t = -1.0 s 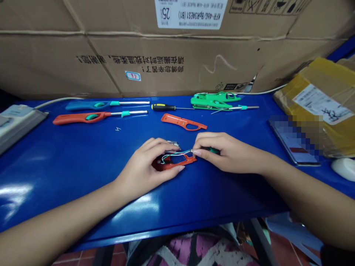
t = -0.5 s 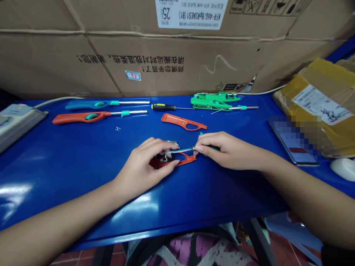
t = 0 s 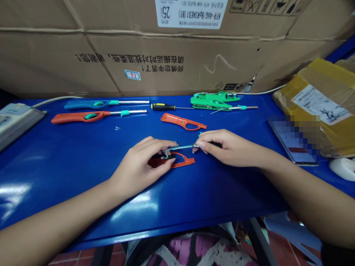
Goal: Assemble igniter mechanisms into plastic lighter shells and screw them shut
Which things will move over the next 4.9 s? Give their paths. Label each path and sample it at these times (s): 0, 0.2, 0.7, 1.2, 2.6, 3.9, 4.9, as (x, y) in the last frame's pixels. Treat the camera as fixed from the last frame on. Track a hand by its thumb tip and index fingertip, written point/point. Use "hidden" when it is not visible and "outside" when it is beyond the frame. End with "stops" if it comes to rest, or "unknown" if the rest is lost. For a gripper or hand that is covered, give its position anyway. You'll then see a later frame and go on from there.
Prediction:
red lighter shell half: (168, 163) (168, 162) (168, 165) (168, 165) (169, 162) (176, 162) (162, 163)
wired igniter mechanism with metal nozzle: (193, 146) (194, 145) (194, 145) (193, 147) (189, 151) (184, 155) (185, 154)
left hand: (174, 160)/(178, 147) (173, 159)/(176, 146) (174, 158)/(172, 148) (172, 151)/(172, 151) (172, 158)/(177, 154) (169, 163)/(173, 159) (170, 162)/(168, 160)
right hand: (197, 145)/(195, 154) (198, 146)/(195, 153) (198, 147)/(198, 151) (198, 148)/(198, 153) (194, 155)/(191, 155) (190, 158)/(185, 157) (191, 156)/(189, 156)

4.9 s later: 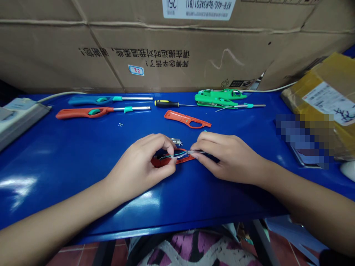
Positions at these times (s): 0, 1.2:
red lighter shell half: (165, 161) (182, 154)
left hand: (174, 160)/(171, 158) (182, 165)/(179, 164)

